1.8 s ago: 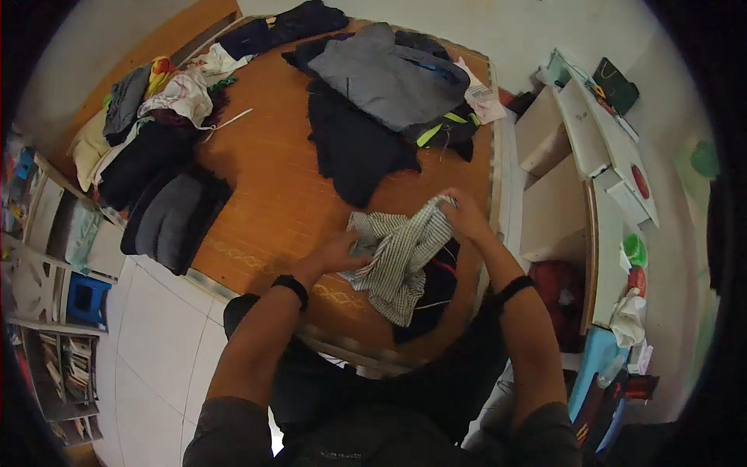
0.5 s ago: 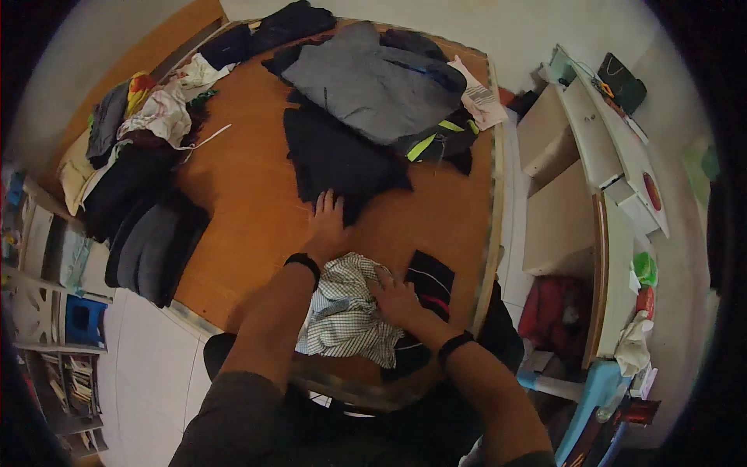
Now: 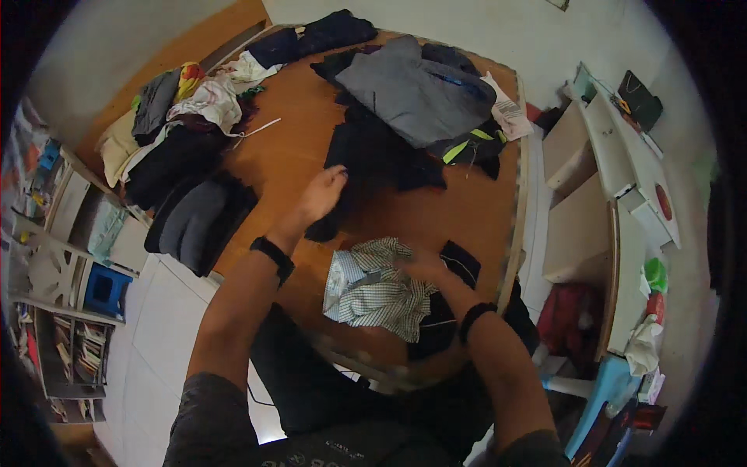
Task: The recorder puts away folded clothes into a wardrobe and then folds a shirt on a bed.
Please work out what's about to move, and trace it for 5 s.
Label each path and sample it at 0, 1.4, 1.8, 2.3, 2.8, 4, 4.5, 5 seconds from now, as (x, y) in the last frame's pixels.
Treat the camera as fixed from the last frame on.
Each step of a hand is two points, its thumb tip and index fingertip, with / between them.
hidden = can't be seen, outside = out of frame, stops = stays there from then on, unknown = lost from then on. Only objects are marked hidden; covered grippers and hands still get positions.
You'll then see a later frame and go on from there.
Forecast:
black fringed scarf: (364, 166) (374, 283) (406, 272) (404, 287) (365, 281) (372, 243) (330, 267) (350, 150)
left hand: (341, 173)/(340, 168) (266, 219)/(258, 226) (351, 259)/(351, 238) (335, 258)/(333, 237) (260, 201)/(254, 200) (231, 234)/(232, 214) (191, 234)/(188, 211) (157, 161)/(156, 143)
right hand: (392, 267)/(398, 243) (494, 202)/(495, 187) (489, 212)/(485, 198) (521, 248)/(529, 253) (494, 268)/(519, 264) (591, 79)/(612, 111) (594, 222)/(591, 188) (626, 163)/(624, 151)

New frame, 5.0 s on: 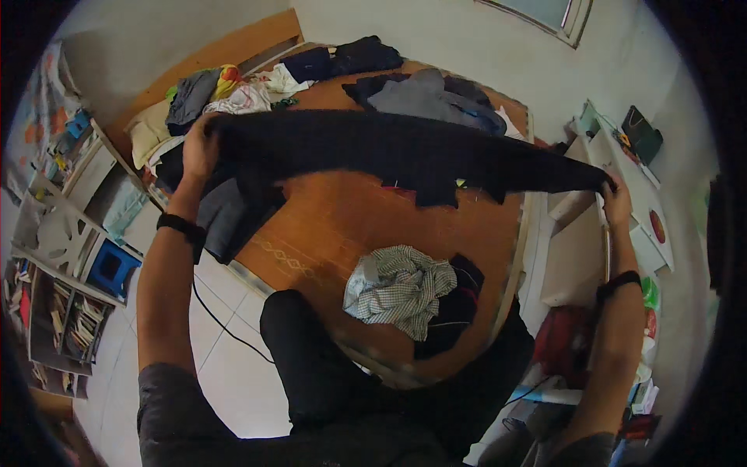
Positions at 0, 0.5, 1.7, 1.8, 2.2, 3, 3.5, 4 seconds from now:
black fringed scarf: (403, 149) (386, 237) (399, 225) (386, 226) (392, 229) (399, 232) (401, 223) (348, 221)
left hand: (217, 138)/(219, 123) (254, 258)/(259, 252) (279, 202)/(273, 201) (263, 205)/(255, 200) (273, 213)/(263, 206) (304, 223)/(301, 201) (325, 245)/(324, 221) (303, 206)/(304, 211)
right hand: (602, 182)/(600, 172) (525, 291)/(521, 286) (528, 229)/(532, 232) (506, 232)/(511, 234) (508, 242)/(507, 247) (505, 247)/(509, 254) (538, 192)/(537, 194) (353, 164)/(358, 157)

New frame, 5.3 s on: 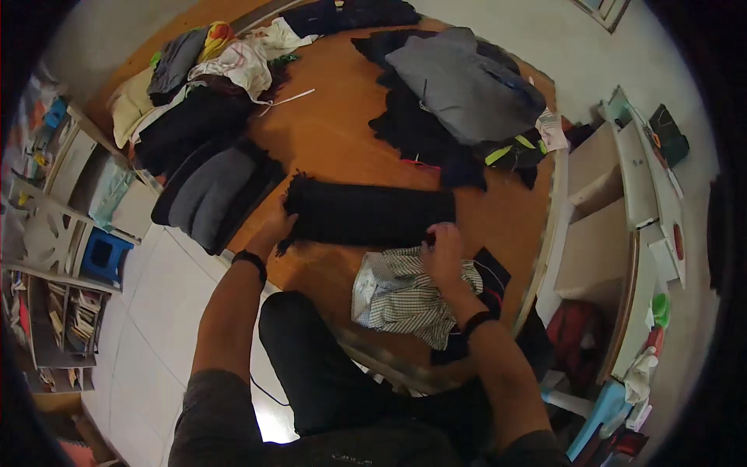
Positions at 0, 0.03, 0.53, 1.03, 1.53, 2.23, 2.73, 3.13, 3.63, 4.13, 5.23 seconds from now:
checked polo shirt: (404, 294) (404, 294) (404, 294) (404, 294) (404, 294) (404, 294) (404, 294) (413, 296) (403, 290) (420, 291) (440, 303)
black fringed scarf: (369, 214) (373, 214) (373, 213) (377, 214) (369, 222) (318, 220) (338, 224) (336, 215) (329, 222) (192, 35) (161, 88)
left hand: (301, 214)/(291, 196) (300, 214)/(291, 196) (300, 202)/(292, 192) (305, 211)/(294, 198) (289, 227)/(279, 206) (385, 265)/(372, 231) (308, 227)/(308, 221) (310, 220)/(281, 204) (312, 224)/(314, 210) (170, 63)/(169, 67) (429, 320)/(432, 294)
right hand: (429, 249)/(435, 229) (434, 245)/(442, 224) (438, 238)/(457, 213) (443, 227)/(465, 213) (447, 242)/(458, 223) (388, 209)/(383, 183) (343, 265)/(336, 249) (387, 263)/(387, 242) (403, 265)/(393, 252) (440, 276)/(432, 269) (510, 297)/(513, 291)

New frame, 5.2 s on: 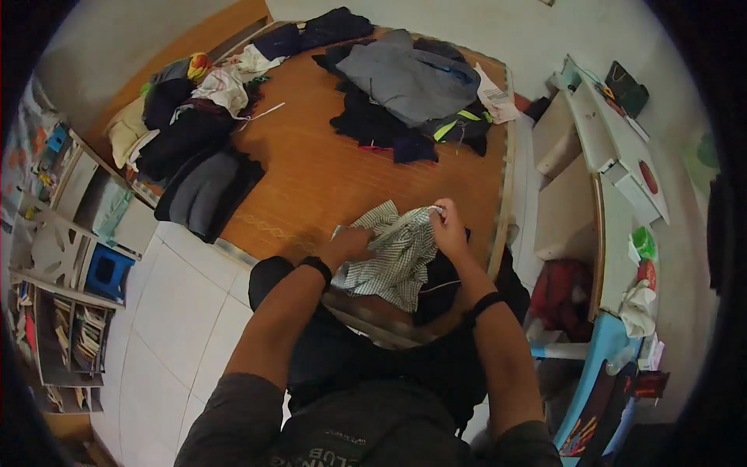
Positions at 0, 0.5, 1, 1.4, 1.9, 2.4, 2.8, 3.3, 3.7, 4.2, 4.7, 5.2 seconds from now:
checked polo shirt: (392, 255) (378, 230) (389, 193) (341, 151) (321, 190) (349, 175) (349, 186) (342, 211) (343, 182) (322, 145) (267, 178) (198, 171)
left hand: (373, 256)/(373, 236) (337, 204)/(335, 205) (306, 167)/(306, 160) (310, 85)/(304, 72) (354, 132)/(348, 100) (277, 138)/(276, 130) (281, 133)/(273, 123) (274, 186)/(270, 156) (256, 156)/(262, 148) (252, 129)/(245, 131) (175, 164)/(176, 154) (119, 148)/(126, 136)
right hand: (430, 214)/(433, 211) (453, 175)/(454, 174) (493, 115)/(494, 114) (488, 113)/(497, 108) (365, 166)/(369, 148) (424, 113)/(415, 105) (452, 128)/(446, 120) (443, 147)/(438, 136) (434, 126)/(430, 117) (420, 62)/(417, 58) (394, 36)/(382, 35) outside

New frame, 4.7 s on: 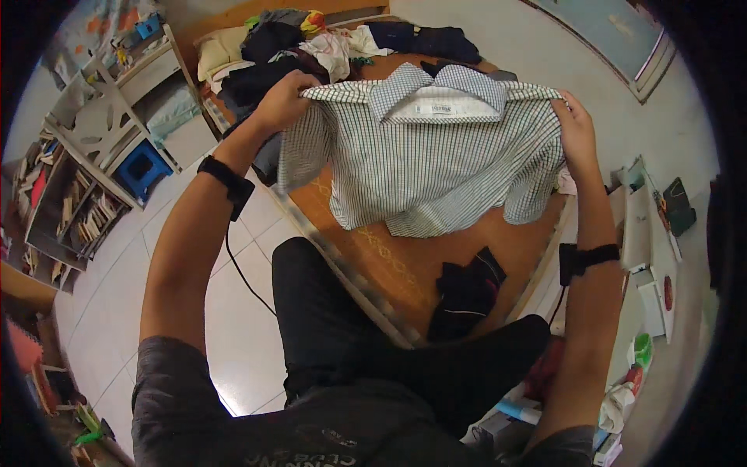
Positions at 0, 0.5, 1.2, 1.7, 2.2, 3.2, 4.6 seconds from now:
checked polo shirt: (420, 152) (403, 115) (398, 202) (432, 189) (454, 143) (418, 211) (417, 204)
left hand: (317, 95)/(321, 87) (285, 48)/(296, 42) (349, 140)/(341, 137) (406, 177)/(399, 159) (381, 77)/(383, 59) (390, 140)/(389, 148) (447, 150)/(453, 140)
right hand: (553, 99)/(542, 92) (598, 74)/(585, 67) (469, 156)/(471, 157) (494, 136)/(484, 139) (553, 127)/(544, 128) (458, 208)/(445, 204) (470, 157)/(468, 145)

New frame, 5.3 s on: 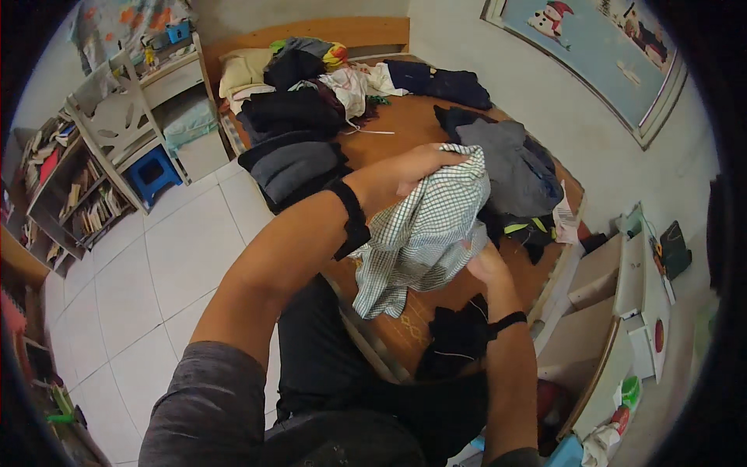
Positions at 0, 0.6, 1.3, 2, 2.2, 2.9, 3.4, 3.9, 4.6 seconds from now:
checked polo shirt: (423, 229) (454, 210) (456, 183) (419, 243) (415, 247) (427, 261) (415, 273) (413, 268) (412, 263)
left hand: (469, 158)/(478, 165) (398, 129)/(410, 119) (403, 78)/(405, 80) (384, 175)/(382, 161) (386, 222)/(389, 201) (354, 291)/(352, 281) (395, 230)/(397, 209) (370, 224)/(364, 211) (399, 230)/(400, 208)
right hand: (461, 241)/(453, 222) (544, 208)/(556, 187) (602, 185)/(592, 179) (496, 216)/(501, 207) (473, 250)/(479, 250) (462, 310)/(464, 304) (480, 269)/(490, 266) (498, 277)/(505, 273) (472, 226)/(477, 219)

